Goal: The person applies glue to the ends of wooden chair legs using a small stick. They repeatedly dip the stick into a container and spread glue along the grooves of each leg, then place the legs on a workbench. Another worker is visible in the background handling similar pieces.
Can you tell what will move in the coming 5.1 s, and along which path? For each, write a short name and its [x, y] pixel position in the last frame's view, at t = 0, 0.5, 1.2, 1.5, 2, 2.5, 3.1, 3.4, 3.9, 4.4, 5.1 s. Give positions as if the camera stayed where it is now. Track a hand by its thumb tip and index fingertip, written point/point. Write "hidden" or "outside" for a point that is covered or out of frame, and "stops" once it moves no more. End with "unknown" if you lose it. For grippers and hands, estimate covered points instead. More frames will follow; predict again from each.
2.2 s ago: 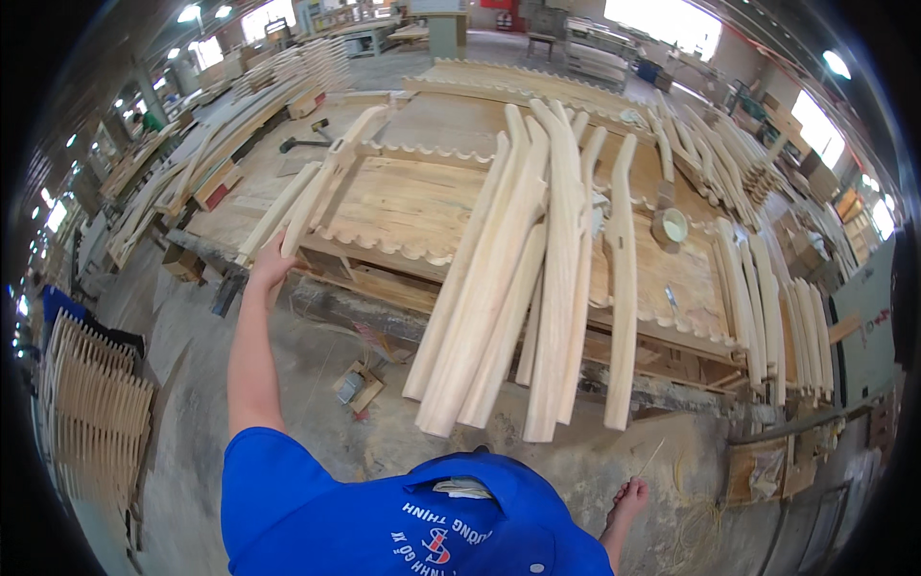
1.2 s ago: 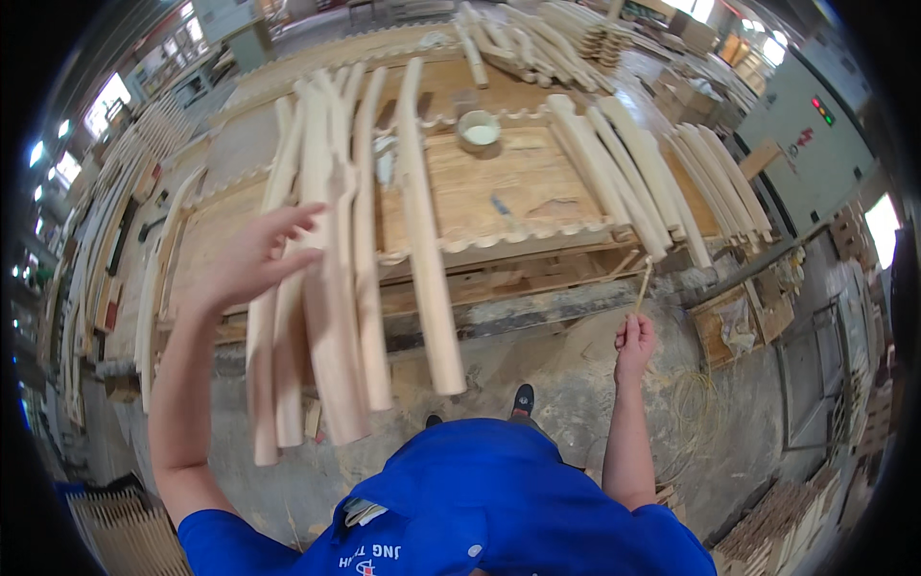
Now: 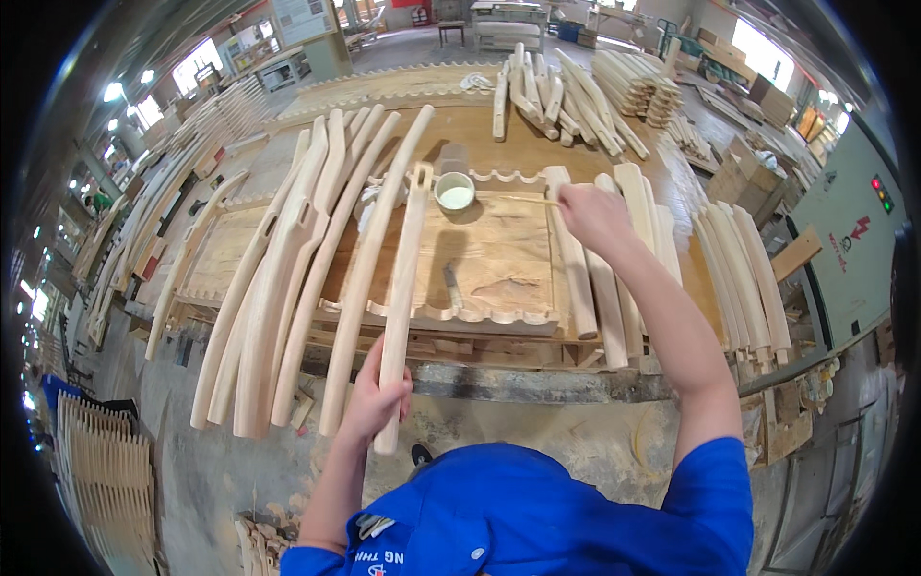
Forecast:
thin wooden glue stick: [538, 199] [471, 191] [482, 192] [489, 191] [486, 191] [449, 207] [446, 207] [444, 229] [425, 209] [436, 204] [454, 205]
short wooden chair leg with end slot: [401, 295] [409, 333] [413, 327] [427, 312] [411, 329] stops
left hand: [410, 386]/[392, 333] [414, 423]/[401, 376] [424, 412]/[416, 379] [430, 406]/[410, 374] [418, 404]/[413, 376] [420, 403]/[413, 377] [417, 403]/[412, 379] [418, 403]/[413, 377] [425, 405]/[404, 375] [427, 407]/[402, 372] [412, 404]/[399, 374]
right hand: [568, 206]/[567, 204] [491, 187]/[492, 186] [500, 205]/[506, 203] [505, 201]/[510, 202] [499, 200]/[502, 201] [477, 207]/[487, 210] [474, 211]/[485, 215] [475, 224]/[486, 225] [440, 193]/[444, 191] [452, 189]/[458, 189] [485, 205]/[492, 204]

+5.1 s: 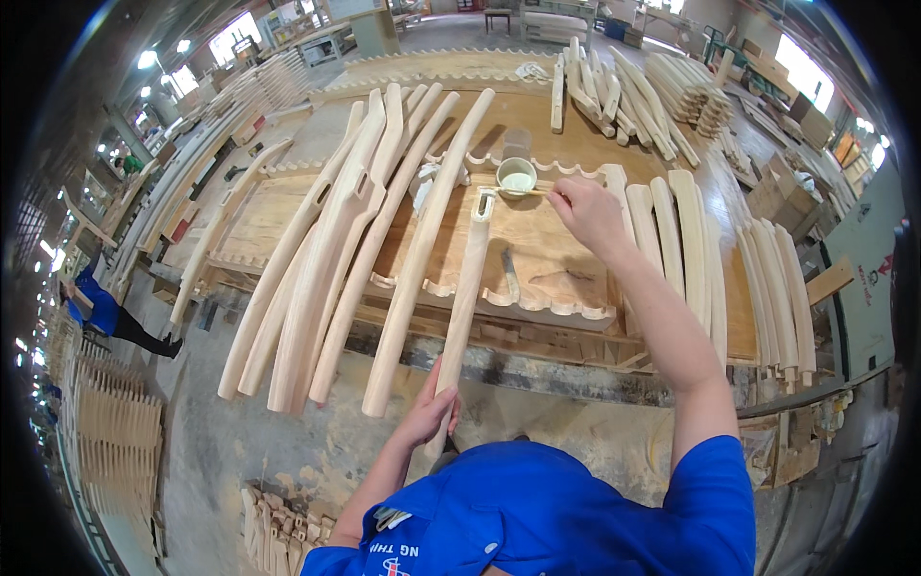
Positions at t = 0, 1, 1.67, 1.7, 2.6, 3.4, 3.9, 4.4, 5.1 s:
thin wooden glue stick: [521, 192] [502, 208] [523, 194] [522, 194] [521, 210] [515, 201] [510, 202] [515, 219] [509, 201]
right hand: [553, 195]/[558, 196] [523, 188]/[519, 184] [560, 195]/[563, 196] [558, 198]/[561, 200] [552, 223]/[557, 223] [546, 215]/[553, 218] [543, 216]/[550, 218] [548, 232]/[552, 235] [543, 215]/[547, 213]

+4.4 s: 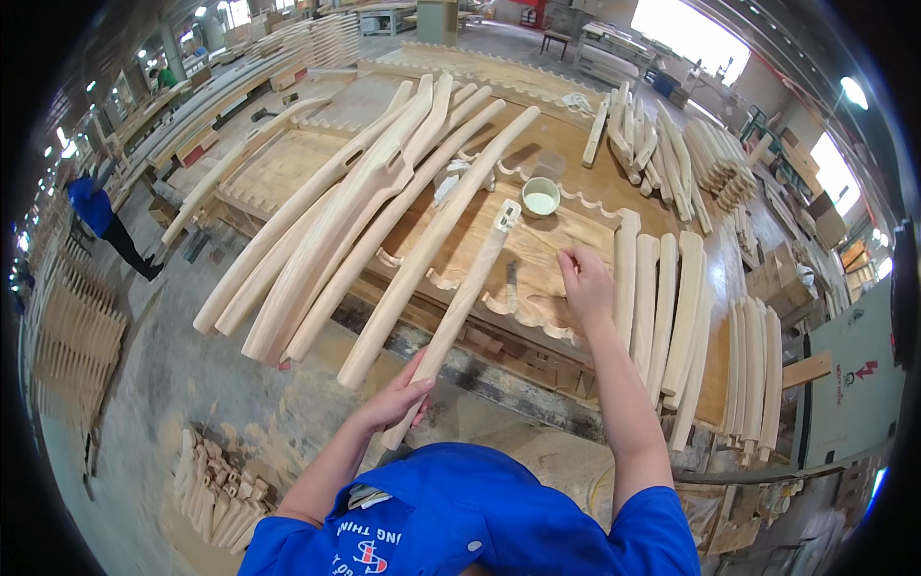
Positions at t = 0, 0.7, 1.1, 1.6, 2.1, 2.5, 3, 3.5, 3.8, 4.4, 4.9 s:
thin wooden glue stick: [535, 235] [534, 216] [534, 246] [591, 234] [597, 258] [604, 347] [574, 304] [562, 203] [551, 205] [565, 211] [562, 208]
short wooden chair leg with end slot: [456, 314] [457, 312] [455, 314] [346, 210] [231, 150] [259, 135] [253, 154] stops
left hand: [435, 384]/[430, 350] [434, 382]/[429, 350] [433, 382]/[425, 351] [330, 327]/[321, 281] [213, 190]/[206, 183] [241, 164]/[238, 159] [268, 159]/[265, 147] [305, 338]/[342, 286] [353, 363]/[357, 311] [396, 349]/[396, 323] [379, 381]/[366, 335]
right hand: [563, 256]/[566, 260] [562, 239]/[566, 239] [558, 258]/[563, 258] [591, 265]/[586, 267] [589, 280]/[585, 278] [586, 372]/[582, 370] [556, 321]/[557, 324] [591, 203]/[593, 204] [574, 209]/[574, 210] [584, 224]/[587, 225] [582, 220]/[581, 222]

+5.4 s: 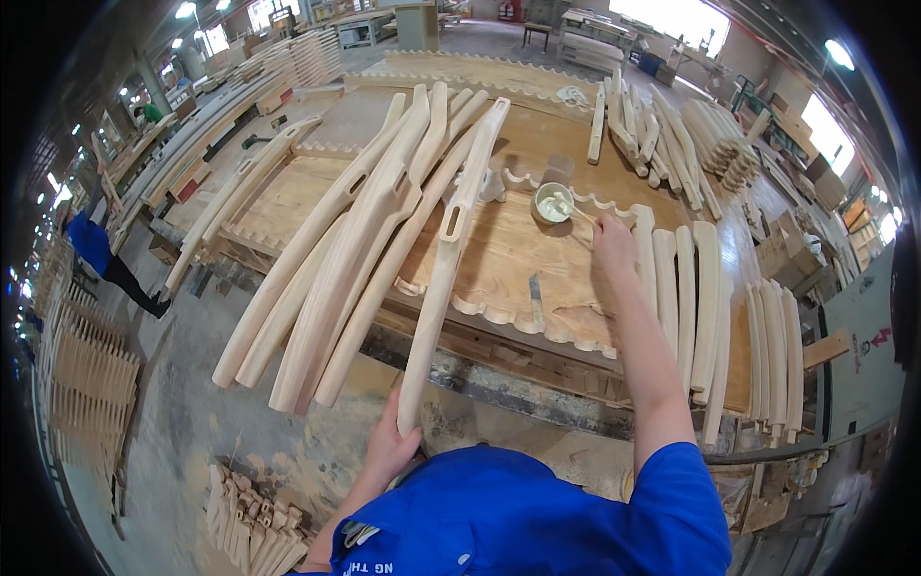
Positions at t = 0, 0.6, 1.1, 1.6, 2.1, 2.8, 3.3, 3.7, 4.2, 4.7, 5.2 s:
thin wooden glue stick: [578, 213] [576, 206] [570, 212] [569, 209] [517, 225] [509, 229] [514, 246] [516, 244] [485, 229] [491, 219] [511, 228]
long curved wooden chair leg with middle slot: [445, 262] [474, 265] [480, 267] [474, 266] [477, 268] stops
left hand: [417, 432]/[400, 389] [434, 432]/[414, 392] [449, 431]/[430, 404] [449, 433]/[436, 406] stops
right hand: [596, 222]/[601, 223] [597, 217]/[599, 217] [579, 229]/[578, 233] [582, 224]/[576, 233] [542, 238]/[543, 251] [534, 243]/[540, 245] [544, 255]/[550, 256] [549, 249]/[556, 251] [510, 215]/[515, 216] [514, 207]/[517, 209] [547, 212]/[554, 212]

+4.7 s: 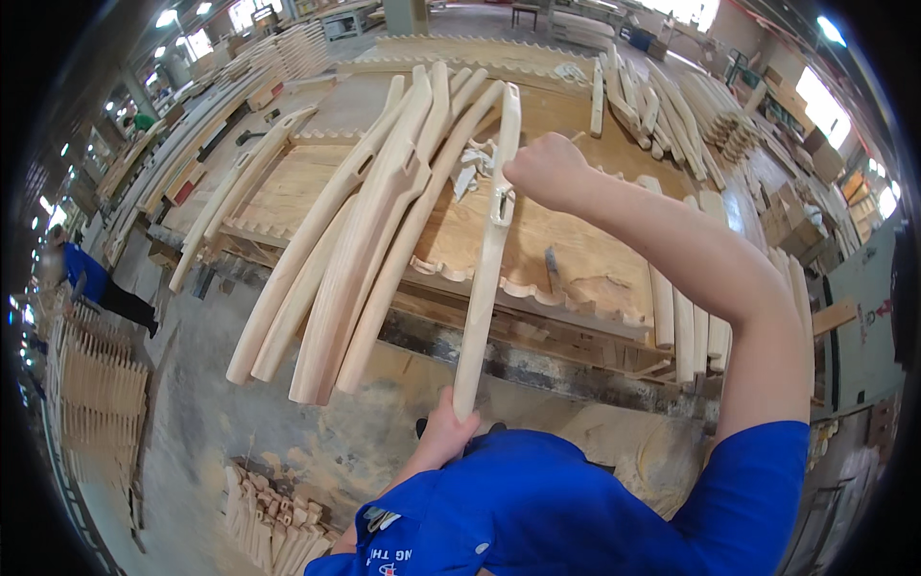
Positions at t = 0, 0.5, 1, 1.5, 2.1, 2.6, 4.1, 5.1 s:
thin wooden glue stick: [508, 193] [528, 201] [528, 201] [525, 227] [527, 225] [531, 208] [622, 209] [627, 286]
long curved wooden chair leg with middle slot: [491, 249] [490, 251] [488, 247] [487, 251] [491, 251] [488, 251] [468, 199] [249, 193]
left hand: [478, 415]/[461, 396] [474, 415]/[459, 394] [472, 416]/[459, 397] [472, 416]/[458, 398] [472, 417]/[460, 394] [473, 418]/[462, 392] [434, 405]/[420, 366] [231, 263]/[235, 246]
right hand: [530, 180]/[533, 182] [563, 184]/[570, 183] [555, 212]/[560, 218] [556, 226]/[560, 227] [557, 236]/[563, 237] [558, 223]/[561, 227] [625, 221]/[621, 224] [625, 304]/[614, 302]

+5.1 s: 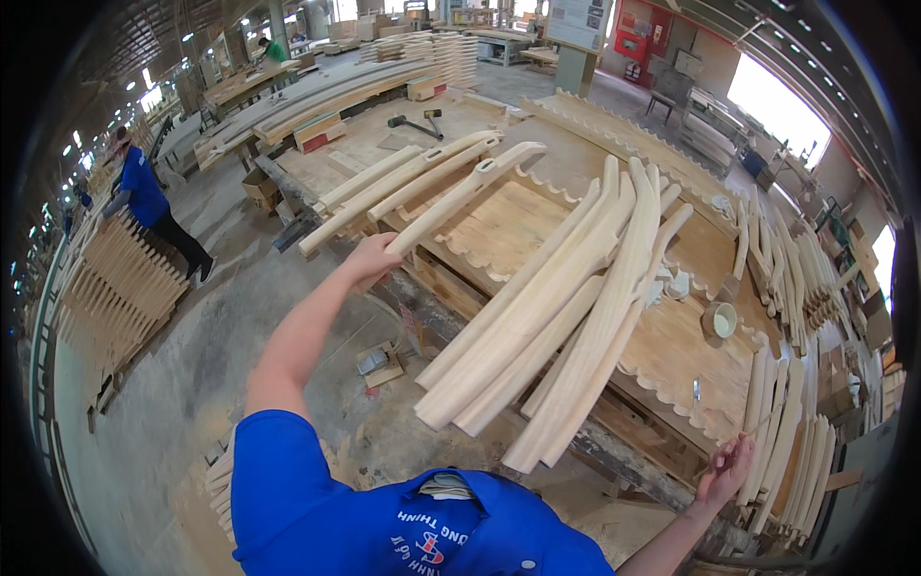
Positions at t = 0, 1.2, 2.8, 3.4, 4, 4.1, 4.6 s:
thin wooden glue stick: [755, 428] [760, 434] [757, 468] [771, 553] outside outside [791, 543]
short wooden chair leg with end slot: [429, 176] [427, 175] [456, 181] stops
left hand: [402, 260]/[407, 242] [387, 218]/[379, 205] [406, 235]/[408, 212] [766, 456]/[782, 430] [773, 464]/[788, 418] [775, 463]/[788, 416] [786, 425]/[783, 398]
right hand: [749, 440]/[743, 437] [740, 457]/[734, 455] [745, 481]/[741, 479] [750, 565]/[746, 563] outside outside [785, 552]/[782, 549]

